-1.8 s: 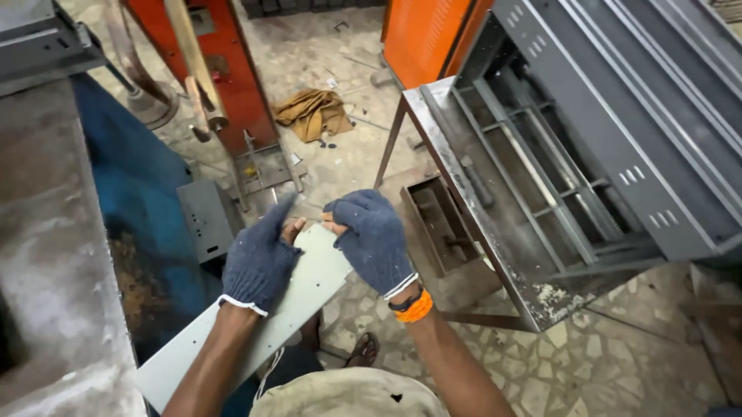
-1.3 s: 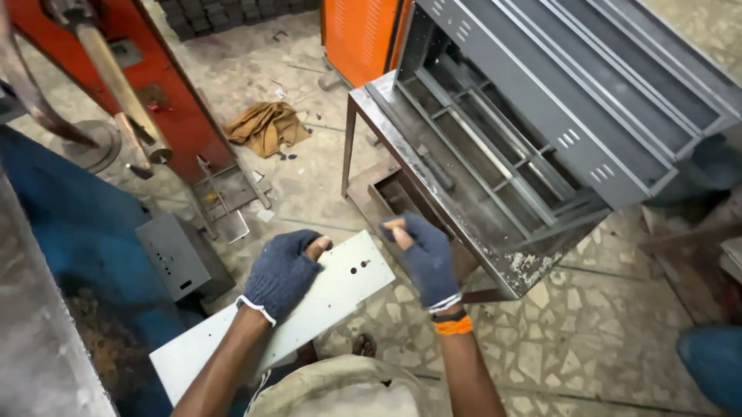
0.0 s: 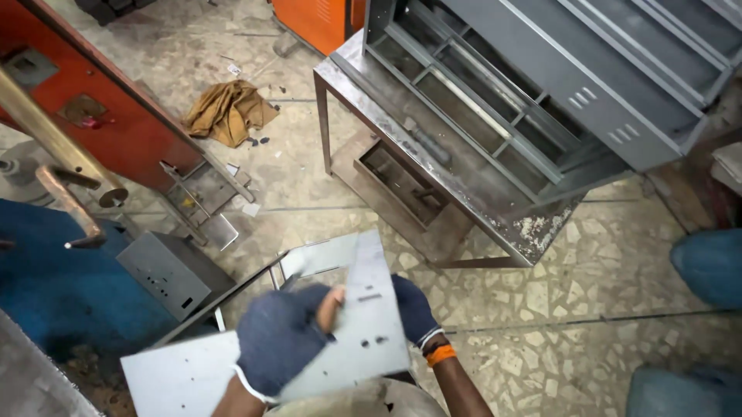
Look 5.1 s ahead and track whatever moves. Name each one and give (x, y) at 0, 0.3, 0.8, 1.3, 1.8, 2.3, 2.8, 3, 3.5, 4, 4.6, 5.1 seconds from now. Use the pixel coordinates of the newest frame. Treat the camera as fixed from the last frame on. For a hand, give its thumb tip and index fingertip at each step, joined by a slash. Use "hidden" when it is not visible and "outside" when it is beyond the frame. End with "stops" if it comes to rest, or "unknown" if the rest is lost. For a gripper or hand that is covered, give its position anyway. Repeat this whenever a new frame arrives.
grey sheet-metal frame with vents: (296, 330) (292, 308) (384, 280) (405, 262) (434, 163) (469, 99) (473, 120) (482, 115) outside outside outside outside
left hand: (344, 293)/(338, 301) (288, 236)/(281, 250) (282, 207)/(274, 132) (144, 147)/(177, 127) (312, 203)/(315, 224) (363, 153)/(348, 149) (354, 124)/(366, 123) (368, 151)/(378, 136) (424, 117)/(436, 81) (482, 52)/(489, 54) (442, 21)/(444, 47) unknown
right hand: (383, 297)/(380, 286) (384, 287)/(389, 273) (397, 271)/(435, 245) (388, 256)/(422, 248) (394, 121)/(432, 116) (432, 33)/(467, 37) (446, 44)/(485, 44) (451, 37)/(494, 35) outside outside outside outside

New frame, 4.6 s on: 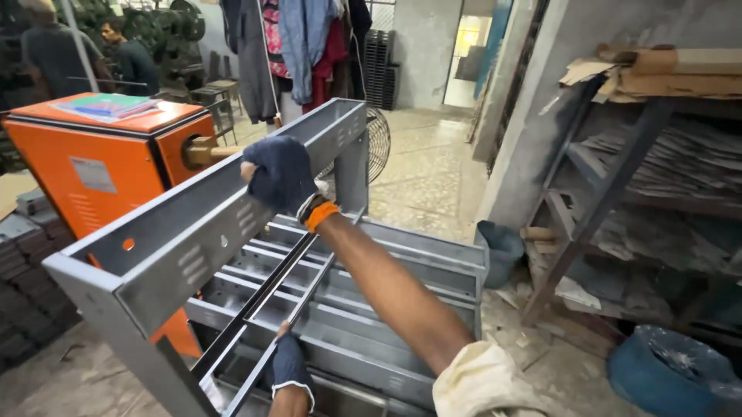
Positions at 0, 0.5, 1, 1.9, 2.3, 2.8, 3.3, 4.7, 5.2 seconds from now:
grey sheet-metal frame with vents: (249, 249) (263, 221) (256, 214) (264, 202) (251, 201) (247, 201) (239, 208) (157, 370) (157, 370)
right hand: (244, 166)/(254, 165) (262, 139)/(268, 145) (281, 126)/(289, 138) (222, 140)/(248, 164) (218, 142)/(242, 158) (228, 143)/(245, 157) (249, 161)/(253, 146) outside outside

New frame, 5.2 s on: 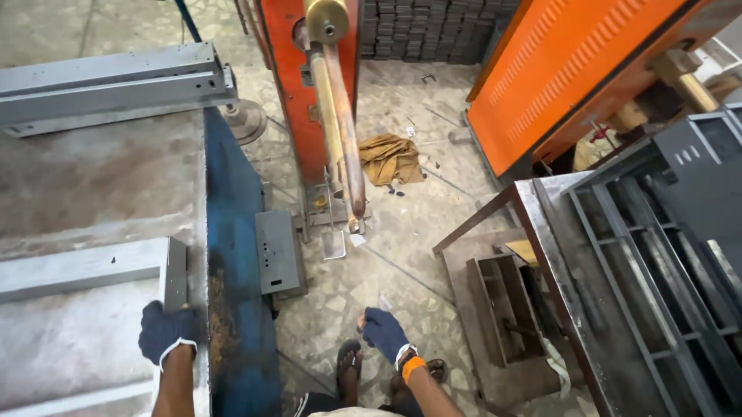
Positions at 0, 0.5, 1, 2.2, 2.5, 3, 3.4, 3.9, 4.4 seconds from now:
grey sheet-metal frame with vents: (87, 330) (127, 309) (109, 337) hidden hidden hidden hidden hidden (261, 310)
small flat metal strip: hidden (386, 296) (386, 296) (386, 296) (386, 296) (390, 299) (393, 269) (388, 284) (380, 288)
left hand: (191, 305)/(161, 305) (234, 301)/(204, 297) (227, 310)/(214, 309) (380, 296)/(378, 295) (391, 281)/(389, 280) (390, 276)/(388, 273) (392, 271)/(386, 267) (386, 274)/(388, 277) (413, 274)/(424, 268)
right hand: (362, 322)/(361, 325) (368, 317)/(367, 319) (327, 294)/(327, 295) (397, 315)/(396, 317) (390, 297)/(394, 293) (394, 296)/(396, 291) (396, 274)/(397, 278) (393, 284)/(393, 286) (416, 257)/(418, 250)

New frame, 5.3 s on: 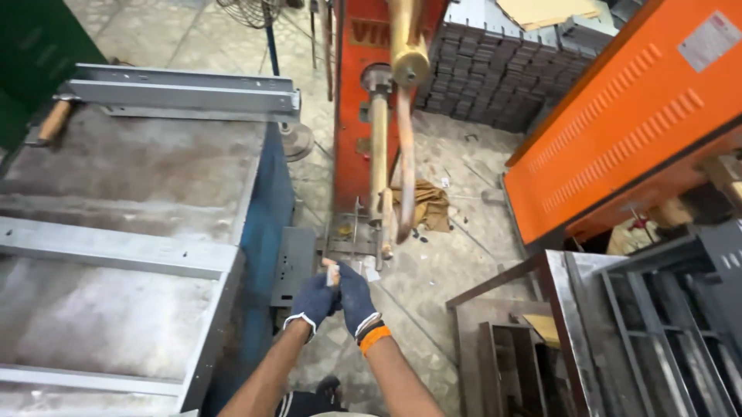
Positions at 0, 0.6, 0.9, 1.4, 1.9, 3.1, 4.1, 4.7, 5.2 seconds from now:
grey sheet-metal frame with vents: (116, 315) (108, 311) (130, 342) outside outside (476, 349) (449, 326) (443, 325) (443, 322)
small flat metal strip: (333, 276) (368, 300) (393, 318) (458, 364) hidden (416, 296) (387, 245) (387, 240) (383, 239)
left hand: (339, 273)/(340, 288) (244, 284)/(232, 289) (278, 293)/(262, 297) (421, 356)/(405, 361) (509, 355)/(487, 364) (388, 277)/(405, 287) (389, 243)/(394, 233) (407, 252)/(402, 222) (412, 254)/(403, 228)
right hand: (335, 271)/(327, 262) (332, 271)/(323, 269) (314, 287)/(305, 290) (411, 340)/(393, 354) (495, 343)/(469, 355) (430, 281)/(451, 237) (411, 291)/(464, 240) (408, 284)/(469, 224) (408, 283)/(450, 246)

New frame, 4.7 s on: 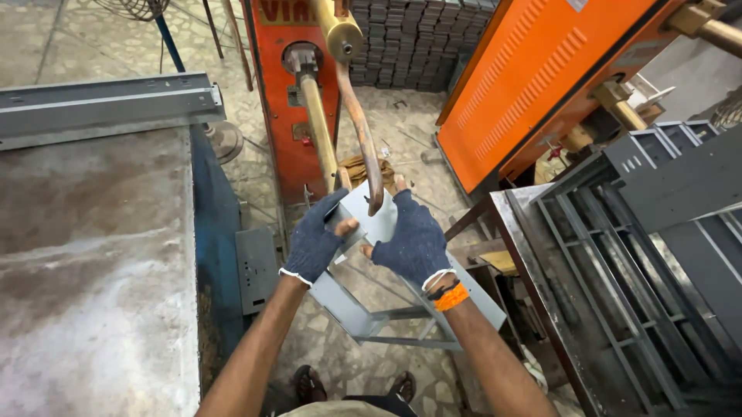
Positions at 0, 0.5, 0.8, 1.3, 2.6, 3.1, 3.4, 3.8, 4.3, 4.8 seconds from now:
grey sheet-metal frame with vents: (400, 272) (400, 273) (399, 268) (401, 271) (412, 267) (415, 259) (418, 258) (417, 261) stops
left hand: (354, 221)/(343, 194) (359, 220)/(345, 199) (362, 220)/(345, 195) (358, 222)/(338, 185) (335, 215)/(329, 203) (343, 219)/(338, 203) (345, 218)/(340, 201) (341, 215)/(339, 206) (368, 243)/(339, 205) (369, 234)/(341, 209)
right hand: (363, 249)/(404, 179) (362, 248)/(392, 204) (361, 247)/(386, 200) (362, 249)/(387, 200) (370, 242)/(388, 201) (374, 246)/(391, 193) (375, 250)/(391, 195) (375, 250)/(391, 201) (374, 251)/(394, 202) (380, 254)/(393, 195)

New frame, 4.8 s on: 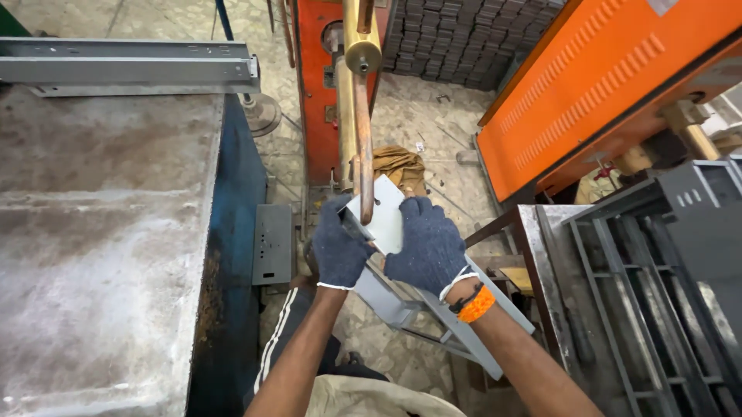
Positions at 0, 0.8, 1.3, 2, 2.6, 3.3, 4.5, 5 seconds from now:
grey sheet-metal frame with vents: (420, 276) (420, 276) (420, 277) (421, 281) (414, 271) (411, 271) (435, 261) (418, 297)
left hand: (377, 232)/(351, 202) (376, 230)/(353, 201) (380, 231)/(353, 201) (383, 235)/(355, 201) (376, 222)/(350, 188) (365, 217)/(345, 185) (392, 243)/(355, 209) (386, 255)/(357, 211)
right hand: (382, 256)/(407, 197) (381, 253)/(409, 196) (382, 254)/(411, 198) (383, 252)/(415, 198) (373, 236)/(407, 190) (368, 236)/(402, 191) (392, 255)/(416, 179) (377, 264)/(424, 203)

